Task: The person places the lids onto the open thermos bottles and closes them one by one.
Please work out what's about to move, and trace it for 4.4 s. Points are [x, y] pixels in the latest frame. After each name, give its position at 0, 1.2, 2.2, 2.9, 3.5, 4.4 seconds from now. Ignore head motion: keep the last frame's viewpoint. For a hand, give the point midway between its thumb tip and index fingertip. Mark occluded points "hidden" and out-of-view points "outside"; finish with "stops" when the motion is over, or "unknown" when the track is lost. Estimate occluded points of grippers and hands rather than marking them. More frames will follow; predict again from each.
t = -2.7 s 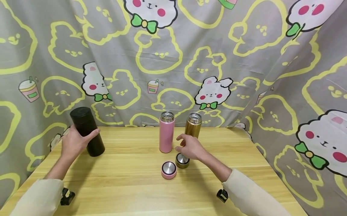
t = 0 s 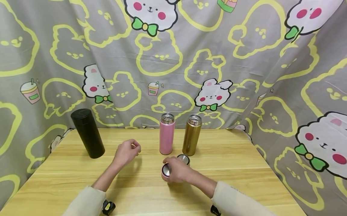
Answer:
pink thermos bottle: [166, 134] [166, 134] [166, 134] [167, 134] [167, 134] [166, 142]
pink lid with steel top: [168, 172] [172, 159] [183, 156] [191, 155] [194, 157] [193, 157]
left hand: [138, 149] [145, 148] [160, 129] [167, 130] [169, 131] [168, 140]
right hand: [163, 172] [169, 162] [180, 157] [189, 157] [192, 160] [191, 159]

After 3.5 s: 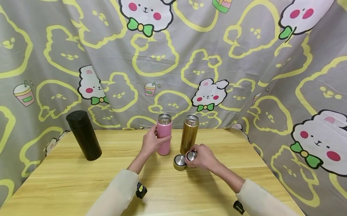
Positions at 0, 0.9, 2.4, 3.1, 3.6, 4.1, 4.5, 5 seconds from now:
pink thermos bottle: [164, 134] [163, 143] [163, 157] stops
pink lid with steel top: [191, 157] [191, 157] [192, 156] [190, 153] [186, 143] [180, 127] [168, 127] [163, 134]
left hand: [166, 131] [165, 140] [164, 156] stops
right hand: [189, 160] [189, 159] [190, 159] [188, 156] [183, 143] [176, 128] [164, 128] [158, 135]

